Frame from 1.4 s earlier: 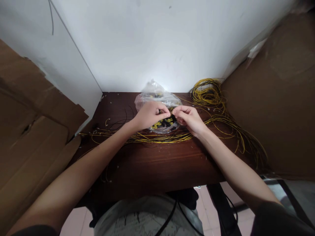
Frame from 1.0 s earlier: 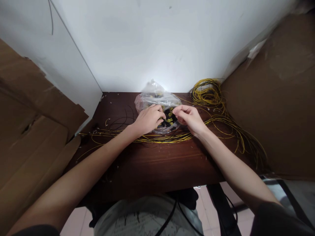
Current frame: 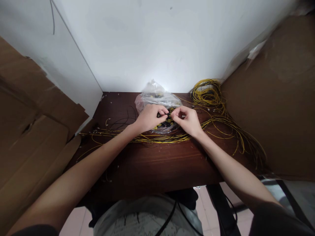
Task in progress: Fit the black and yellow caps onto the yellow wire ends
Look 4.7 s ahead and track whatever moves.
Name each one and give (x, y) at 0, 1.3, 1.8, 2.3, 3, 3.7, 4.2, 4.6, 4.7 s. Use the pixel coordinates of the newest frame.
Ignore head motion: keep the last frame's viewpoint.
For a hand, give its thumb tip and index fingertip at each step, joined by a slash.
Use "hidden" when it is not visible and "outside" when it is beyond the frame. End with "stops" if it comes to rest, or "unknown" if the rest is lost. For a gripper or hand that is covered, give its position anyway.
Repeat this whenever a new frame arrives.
thin black wire: (172, 115) (173, 115) (172, 116) (172, 115) (172, 115) (172, 113) (172, 113) (173, 108) (173, 110)
left hand: (167, 117)/(169, 114) (166, 116)/(168, 116) (168, 117)/(170, 116) (168, 116)/(169, 115) (169, 116)/(171, 116) (167, 115)/(169, 114) (171, 113)/(173, 113) (170, 111)/(176, 111) (171, 114)/(174, 110)
right hand: (174, 116)/(173, 117) (176, 115)/(174, 117) (173, 117)/(173, 119) (171, 116)/(173, 113) (170, 116)/(176, 114) (171, 113)/(172, 116) (169, 115)/(171, 119) (174, 111)/(172, 109) (173, 112)/(171, 108)

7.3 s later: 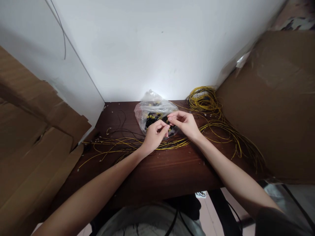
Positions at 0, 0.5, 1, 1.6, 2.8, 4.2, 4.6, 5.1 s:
left hand: (170, 126)/(168, 131) (171, 127)/(168, 133) (170, 126)/(167, 132) (170, 126)/(166, 123) (169, 126)/(168, 127) stops

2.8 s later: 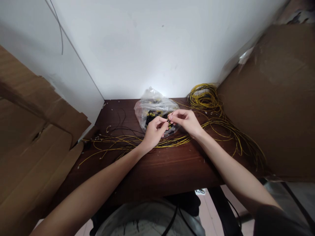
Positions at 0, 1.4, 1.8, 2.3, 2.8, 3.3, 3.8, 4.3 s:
thin black wire: (169, 117) (170, 116) (170, 116) (172, 114) (173, 113) (170, 116) stops
right hand: (169, 118)/(170, 119) (169, 117)/(169, 113) (170, 116)/(169, 113) (173, 113)/(172, 116) (174, 112)/(174, 116) (171, 116)/(171, 115) (173, 114)/(172, 118) (170, 115)/(172, 121)

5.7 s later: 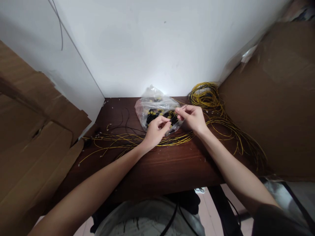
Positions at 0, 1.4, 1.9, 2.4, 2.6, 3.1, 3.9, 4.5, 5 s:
right hand: (175, 109)/(177, 115) (175, 109)/(176, 116) (173, 112)/(176, 120) (173, 112)/(174, 120) (170, 116)/(175, 123) (171, 117)/(174, 126) (176, 109)/(176, 117) (172, 116)/(174, 122) (196, 95)/(194, 104)

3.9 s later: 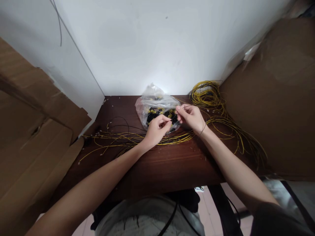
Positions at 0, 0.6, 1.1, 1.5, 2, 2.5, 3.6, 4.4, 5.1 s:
thin black wire: (178, 108) (175, 112) (179, 108) (177, 106) (175, 108) (178, 114) (170, 113) stops
left hand: (172, 123)/(171, 124) (172, 123)/(170, 125) (168, 124)/(171, 118) (147, 109)/(148, 110) (137, 113)/(143, 113) (161, 141)/(167, 139) (165, 116)/(165, 121) (167, 123)/(165, 125) (167, 123)/(165, 128)
right hand: (176, 107)/(177, 115) (172, 114)/(174, 121) (197, 93)/(195, 103) (216, 93)/(221, 99) (219, 97)/(221, 98) (209, 90)/(203, 97) (171, 117)/(168, 113) (172, 115)/(171, 112) (170, 115)/(169, 116)

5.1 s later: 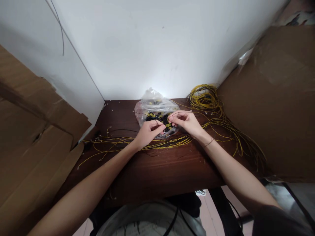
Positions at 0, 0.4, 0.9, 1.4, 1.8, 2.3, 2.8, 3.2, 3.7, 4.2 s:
thin black wire: (170, 117) (172, 115) (173, 114) (174, 113) (175, 112) (167, 121) (167, 121) (171, 115) (169, 119) (169, 119)
right hand: (169, 119)/(168, 120) (172, 115)/(171, 117) (172, 114)/(172, 117) (173, 114)/(173, 117) (175, 111)/(175, 115) (166, 123)/(167, 125) (165, 123)/(168, 125) (171, 116)/(171, 118) (168, 120)/(169, 123) (168, 120)/(169, 122)

